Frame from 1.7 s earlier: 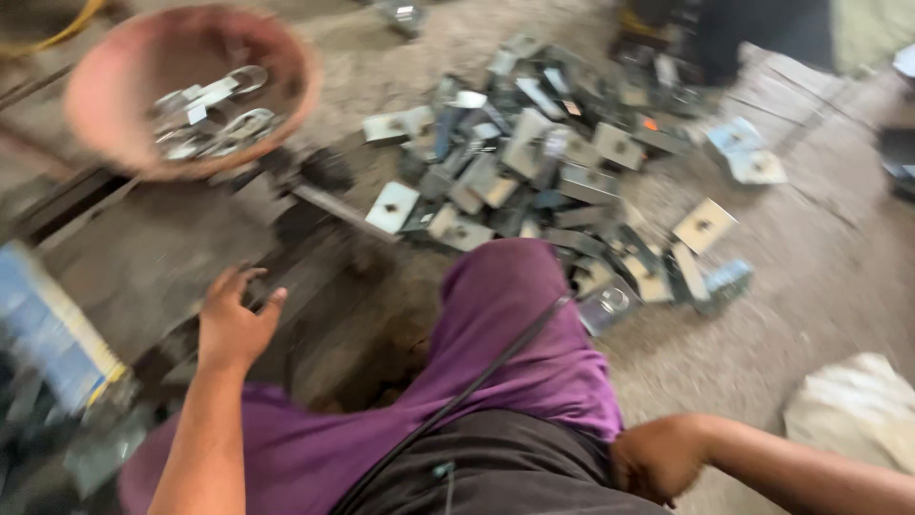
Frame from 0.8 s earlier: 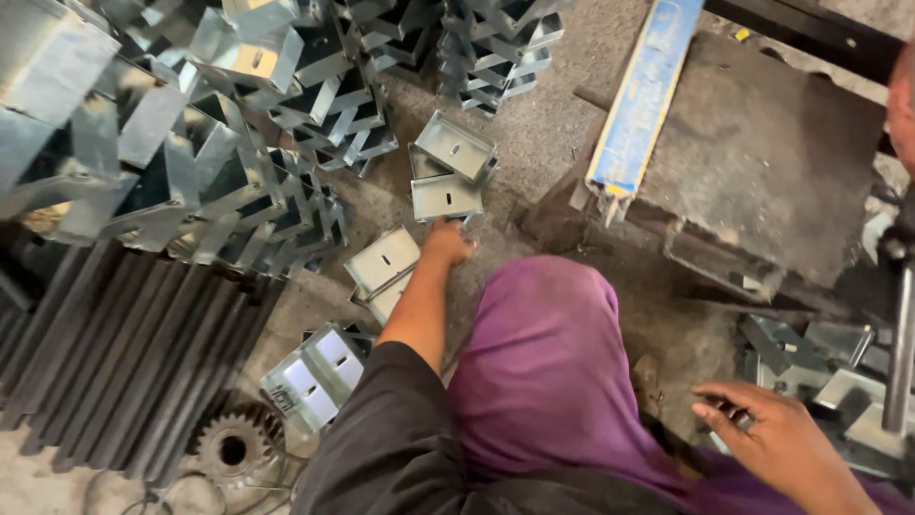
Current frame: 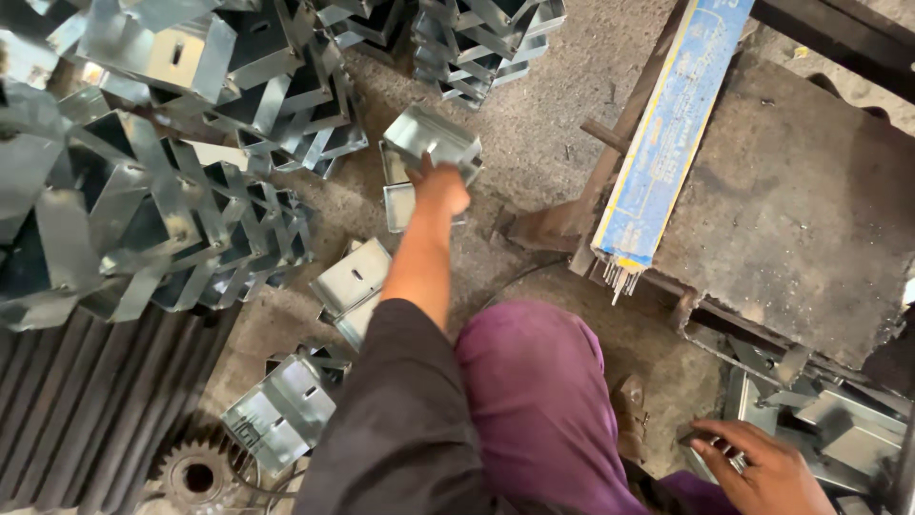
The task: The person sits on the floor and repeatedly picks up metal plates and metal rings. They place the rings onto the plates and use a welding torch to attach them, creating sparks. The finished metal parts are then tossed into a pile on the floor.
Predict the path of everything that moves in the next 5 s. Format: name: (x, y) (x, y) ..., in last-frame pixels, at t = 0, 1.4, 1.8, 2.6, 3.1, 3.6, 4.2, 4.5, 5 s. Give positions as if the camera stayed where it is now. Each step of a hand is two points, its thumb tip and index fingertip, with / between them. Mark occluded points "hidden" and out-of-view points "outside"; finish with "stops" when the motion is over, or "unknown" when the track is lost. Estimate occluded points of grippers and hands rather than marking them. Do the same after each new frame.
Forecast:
slotted rectangular metal tray: (432, 142) (806, 306) (799, 342) stops
metal ring with bracket: hidden hidden hidden hidden outside (865, 383) (863, 424) (850, 420) (782, 259)
steel hammer: (909, 399) (909, 399) (909, 399) (909, 399) (909, 399) (909, 399) (909, 399) (909, 399) (872, 346)
left hand: (459, 193)/(453, 174) (723, 302)/(752, 268) outside (896, 249)/(898, 244) outside (901, 405)/outside (891, 470)/(906, 461) (886, 473)/(874, 465) (825, 235)/(805, 230)
right hand: (693, 447)/(698, 424) (738, 336)/(740, 313) (743, 338)/(739, 314) (785, 368)/(785, 335) (796, 359)/(791, 325) (836, 398)/(866, 347) (828, 391)/(888, 391) (826, 377)/(892, 376) (853, 378)/outside

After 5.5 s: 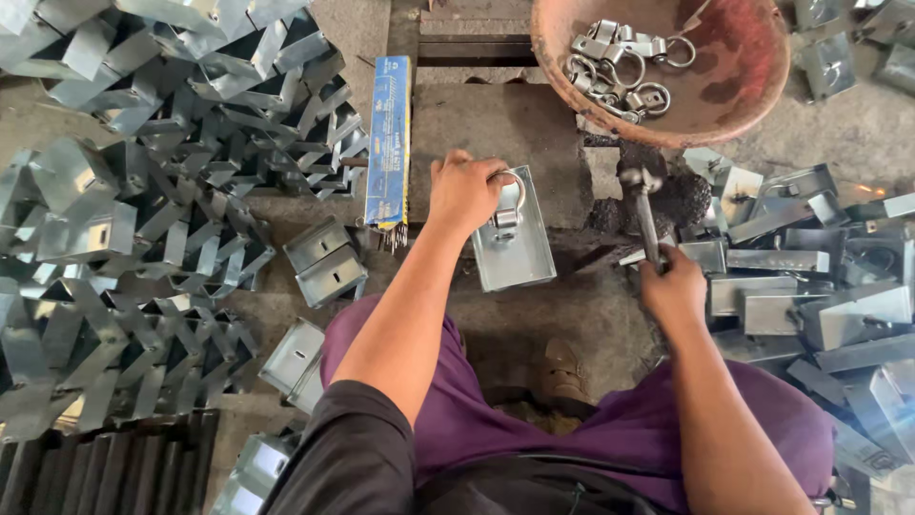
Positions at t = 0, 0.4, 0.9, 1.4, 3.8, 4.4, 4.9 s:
metal ring with bracket: (506, 199) (510, 197) (513, 194) (520, 193) (511, 160) stops
steel hammer: (646, 217) (618, 236) (569, 268) (860, 317) (709, 225) stops
welding electrode holder with cable: hidden hidden hidden hidden hidden (615, 228) (589, 246)
left hand: (509, 174)/(506, 172) (508, 174)/(513, 171) (518, 168)/(515, 160) (526, 171)/(524, 165) (510, 157)/(505, 147) (502, 161)/(498, 156) (503, 162)/(498, 155)
right hand: (644, 262)/(658, 248) (711, 267)/(705, 269) (581, 305)/(586, 293) (648, 279)/(661, 287) unknown

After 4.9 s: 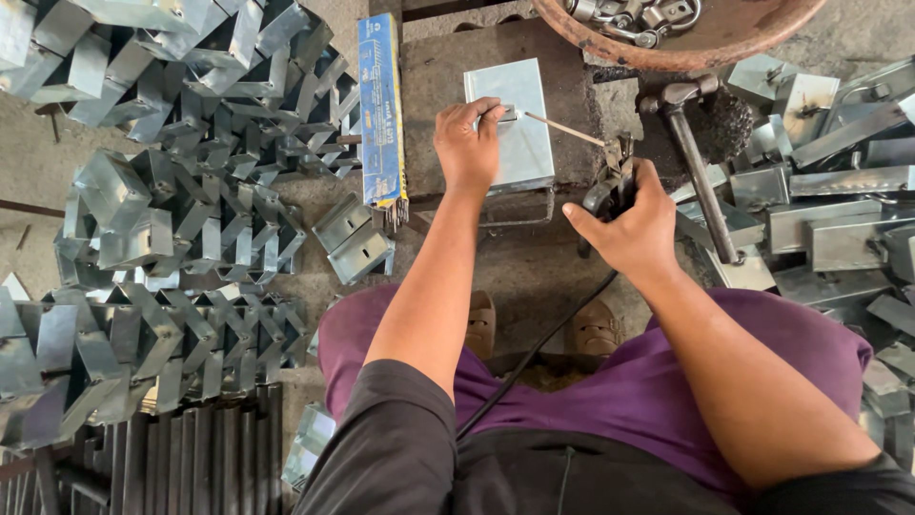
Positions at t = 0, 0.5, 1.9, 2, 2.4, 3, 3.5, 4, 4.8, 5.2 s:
slotted rectangular metal tray: (513, 126) (513, 126) (513, 126) (513, 126) (513, 126) (513, 126) (513, 126) (480, 128) (519, 125) (493, 164)
metal ring with bracket: (505, 114) (505, 114) hidden hidden hidden (497, 112) (494, 116) (485, 138) (512, 153) (522, 158)
welding electrode holder with cable: (608, 193) (608, 189) (600, 181) (600, 182) (600, 180) (646, 181) (695, 260) (770, 266) (857, 299) (866, 388)
left hand: (500, 110)/(494, 103) (501, 108)/(495, 102) (490, 108)/(493, 103) (493, 109)/(493, 104) (494, 108)/(492, 103) (485, 101)/(480, 98) (557, 183)/(467, 153) (428, 189)/(480, 168) (466, 184)/(508, 170) (486, 184)/(488, 63)
right hand: (570, 208)/(613, 177) (563, 205)/(606, 170) (555, 205)/(595, 175) (555, 204)/(596, 174) (556, 203)/(598, 172) (590, 171)/(638, 137) (620, 173)/(661, 137) (671, 163)/(709, 137) (785, 179)/(781, 158) (878, 329)/(857, 336)

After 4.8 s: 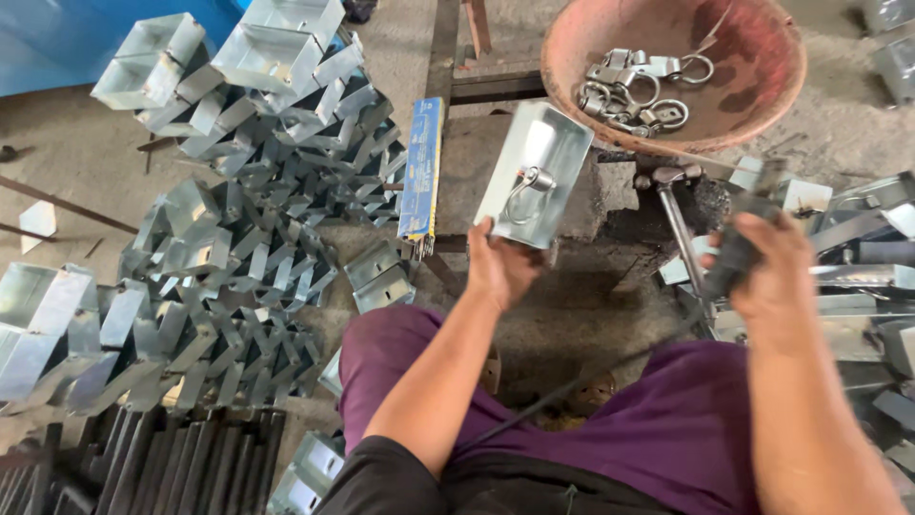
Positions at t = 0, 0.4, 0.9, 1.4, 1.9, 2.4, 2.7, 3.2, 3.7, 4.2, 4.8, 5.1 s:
slotted rectangular metal tray: (535, 175) (511, 199) (511, 187) (510, 184) (513, 186) (511, 181) (509, 183) (493, 151) (513, 147) (525, 196) (526, 184) (522, 184)
metal ring with bracket: (528, 195) (535, 196) (535, 189) (534, 187) (535, 190) (534, 186) (531, 180) (493, 171) (512, 182) (527, 192) (527, 176) (522, 178)
steel hammer: (679, 229) (679, 229) (679, 229) (636, 195) (560, 150) (611, 158) (665, 200) (659, 193) (697, 167) stops
welding electrode holder with cable: (743, 240) (854, 431) (858, 414) (858, 414) (858, 414) (858, 414) (858, 414) (868, 425) (875, 433) (880, 438) (691, 201) (640, 183)
left hand: (488, 216)/(524, 211) (504, 215)/(513, 123) (487, 210)/(503, 121) (491, 206)/(492, 125) (497, 207)/(493, 130) (493, 208)/(505, 117) (503, 194)/(515, 138) (459, 195)/(514, 180) (474, 179)/(482, 162) (485, 229)/(468, 149) (477, 227)/(470, 165) (474, 228)/(466, 166)
right hand: (752, 226)/(751, 213) (883, 400)/(866, 409) (695, 251)/(736, 221) (655, 255)/(673, 214) (583, 201)/(596, 157) (619, 214)/(632, 167) (669, 249)/(669, 219) (669, 235)/(690, 212) (861, 352)/(889, 372) outside/(881, 420) (681, 201)/(694, 190) (581, 226)/(618, 202)

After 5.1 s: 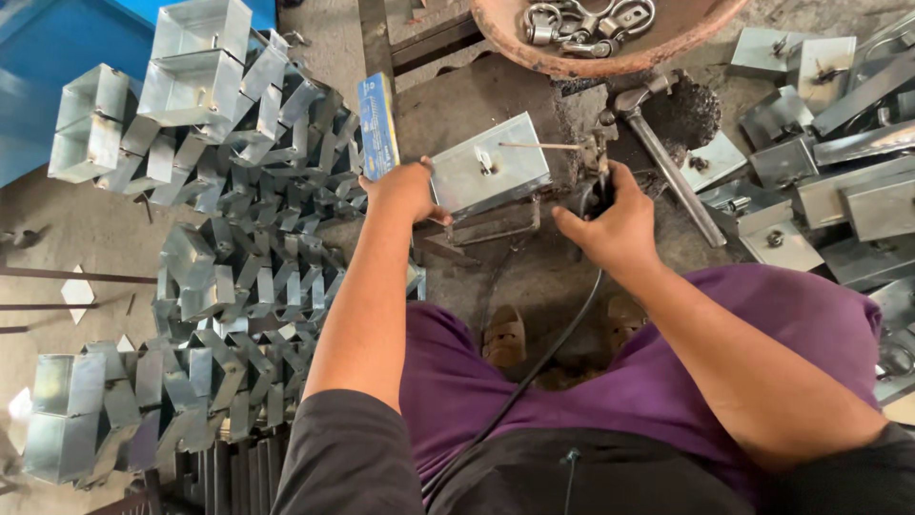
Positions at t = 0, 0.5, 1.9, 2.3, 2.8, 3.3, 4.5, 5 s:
welding electrode holder with cable: (596, 186) (584, 197) (588, 194) (594, 207) (602, 224) (474, 271) (481, 247) (477, 241)
left hand: (449, 225)/(426, 154) (444, 224)/(423, 159) (449, 225)/(427, 150) (450, 219)/(426, 150) (567, 305)/(548, 268) (655, 322)/(672, 291) (690, 303)/(710, 262) (684, 308)/(706, 264)
right hand: (558, 208)/(598, 168) (547, 212)/(575, 183) (561, 206)/(574, 188) (567, 194)/(578, 182) (621, 194)/(636, 172) (508, 276)/(506, 230) (517, 258)/(509, 213) (515, 252)/(507, 206)

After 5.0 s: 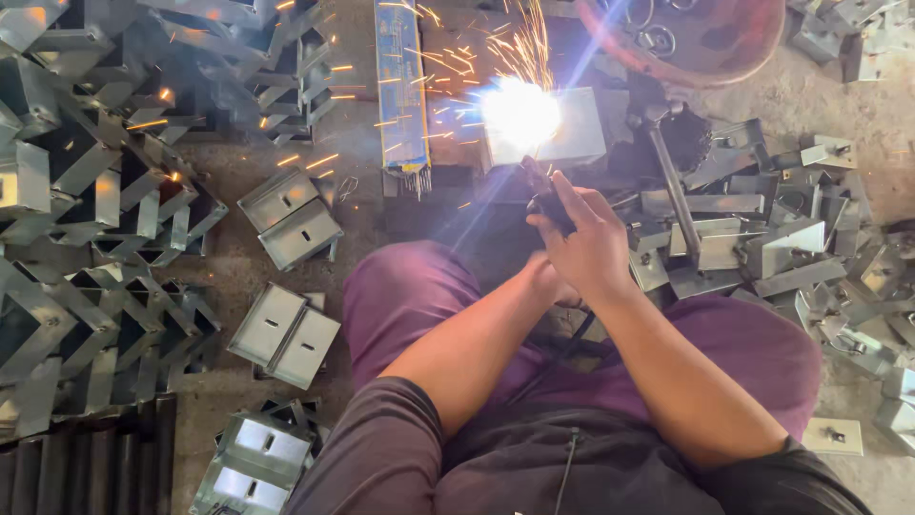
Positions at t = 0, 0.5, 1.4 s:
welding electrode holder with cable: (546, 197) (545, 198) (715, 203)
left hand: (593, 296)/(608, 264) (588, 300)/(604, 265) (581, 278)/(576, 230)
right hand: (537, 220)/(557, 173) (531, 220)/(554, 174) (772, 176)/(719, 179)

